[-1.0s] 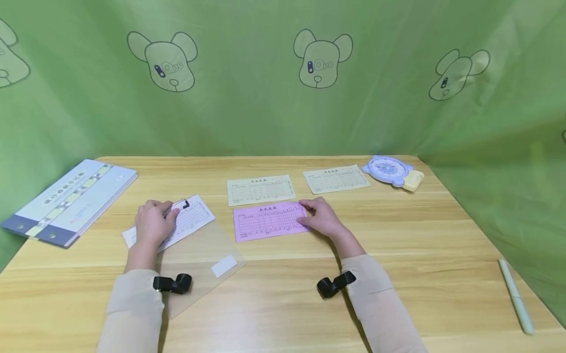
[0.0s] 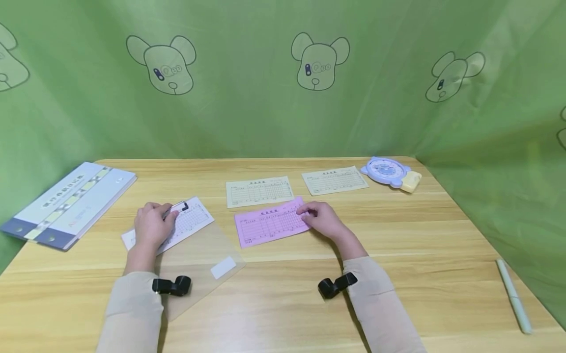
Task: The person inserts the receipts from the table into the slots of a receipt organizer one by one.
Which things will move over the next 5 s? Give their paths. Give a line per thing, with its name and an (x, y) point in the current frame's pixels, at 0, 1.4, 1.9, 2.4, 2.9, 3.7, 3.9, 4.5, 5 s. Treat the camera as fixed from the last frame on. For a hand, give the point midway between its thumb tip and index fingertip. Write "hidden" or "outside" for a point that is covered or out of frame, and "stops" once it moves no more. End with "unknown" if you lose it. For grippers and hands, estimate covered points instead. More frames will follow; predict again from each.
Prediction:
pink receipt: (272, 223) (247, 218) (219, 226) (197, 235) (183, 234) (173, 232) (173, 229) stops
right hand: (314, 215) (296, 208) (266, 210) (244, 214) (231, 218) (224, 218) (223, 216) stops

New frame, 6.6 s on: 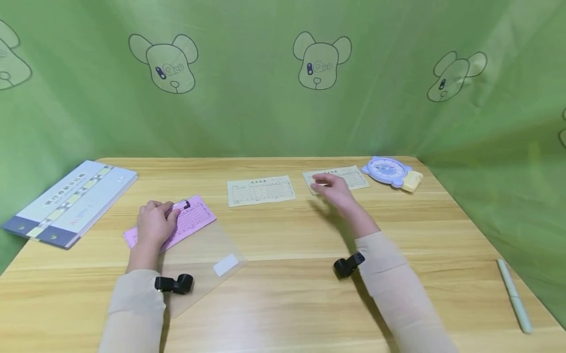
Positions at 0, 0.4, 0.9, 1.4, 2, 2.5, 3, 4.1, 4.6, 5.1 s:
pale yellow receipt: (337, 176) (337, 176) (334, 180) (334, 181) (334, 187) (335, 186) (336, 187) (334, 179) (273, 191) (231, 212)
right hand: (326, 181) (357, 174) (366, 177) (368, 179) (366, 184) (366, 185) (368, 186) (374, 183) (319, 189) (278, 205)

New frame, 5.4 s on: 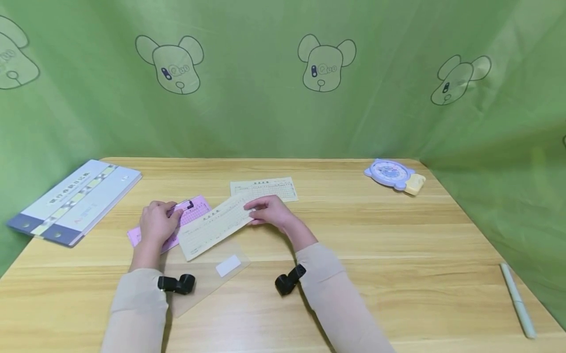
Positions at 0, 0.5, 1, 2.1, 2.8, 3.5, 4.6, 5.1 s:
pale yellow receipt: (217, 225) (196, 232) (188, 232) (183, 229) (180, 226) stops
right hand: (262, 212) (239, 218) (231, 219) (227, 214) (225, 214) (223, 211) (222, 211) (250, 199)

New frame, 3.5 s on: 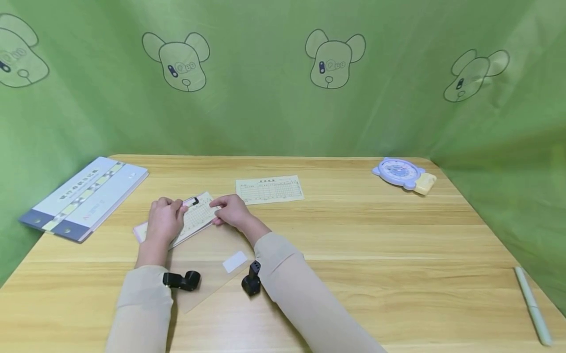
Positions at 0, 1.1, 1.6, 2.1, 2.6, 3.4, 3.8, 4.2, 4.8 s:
pale yellow receipt: (270, 190) (270, 190) (270, 190) (270, 190) (269, 190) (274, 189) (280, 191) (280, 189) (244, 201)
right hand: (228, 210) (227, 209) (255, 198) (298, 179) (307, 182) (310, 184) (317, 190) (319, 189) (291, 195)

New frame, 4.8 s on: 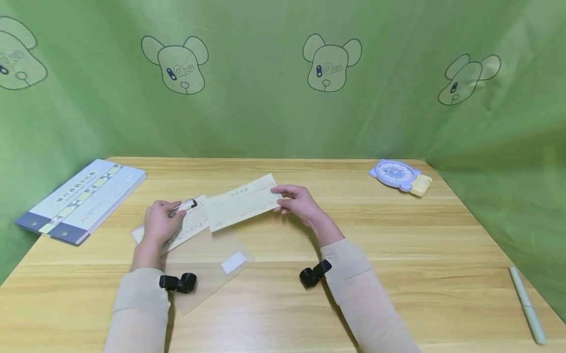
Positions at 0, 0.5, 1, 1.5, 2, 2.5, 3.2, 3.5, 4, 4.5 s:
pale yellow receipt: (242, 203) (214, 225) (196, 233) (192, 232) (188, 231) (186, 229) (182, 225) stops
right hand: (289, 197) (261, 209) (243, 215) (237, 213) (233, 214) (233, 215) (229, 212) (229, 210) (228, 209) (232, 213)

